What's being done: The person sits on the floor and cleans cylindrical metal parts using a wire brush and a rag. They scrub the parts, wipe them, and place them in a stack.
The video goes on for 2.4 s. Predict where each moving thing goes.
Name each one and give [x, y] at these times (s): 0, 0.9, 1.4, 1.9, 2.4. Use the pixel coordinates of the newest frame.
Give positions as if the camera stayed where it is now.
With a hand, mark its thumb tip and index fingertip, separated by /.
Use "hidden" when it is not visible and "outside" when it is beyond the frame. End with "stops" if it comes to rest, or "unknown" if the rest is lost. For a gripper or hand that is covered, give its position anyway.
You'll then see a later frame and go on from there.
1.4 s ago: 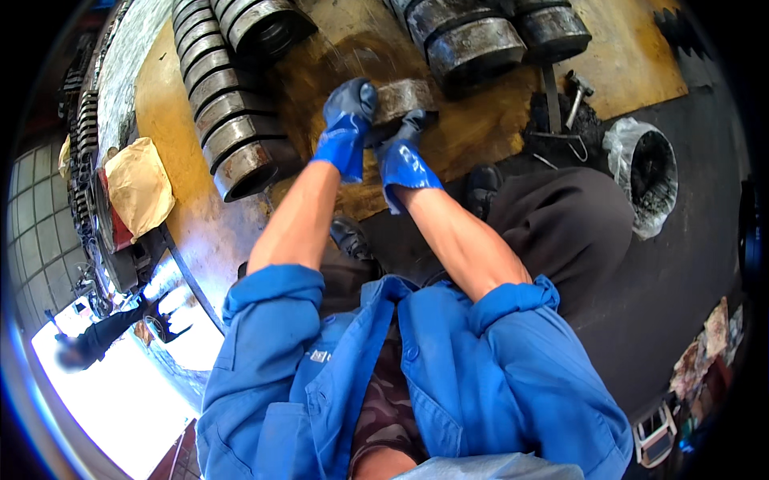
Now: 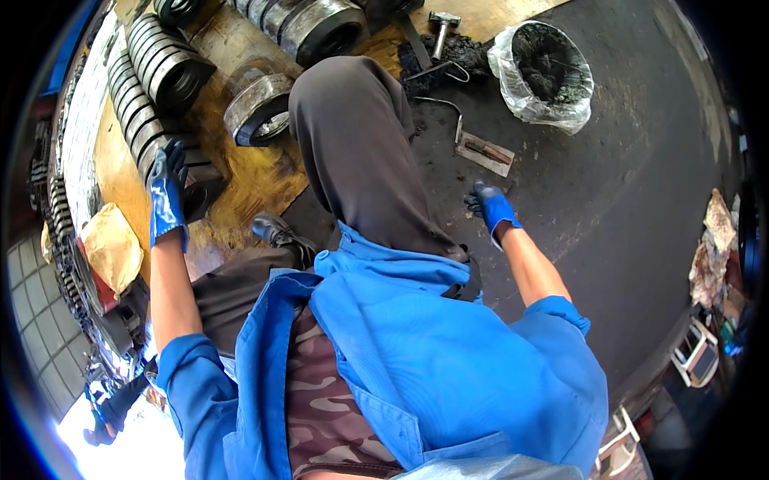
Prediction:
long flat metal scraper: [416, 44] [426, 44] [406, 51] outside outside
left hand: [159, 151]/[175, 142] [134, 152]/[154, 135] [144, 152]/[155, 144] [152, 131]/[170, 119] [241, 148]/[265, 138]
right hand: [476, 180]/[468, 195] [417, 101]/[411, 109] [439, 86]/[436, 96] outside [244, 3]/[246, 9]

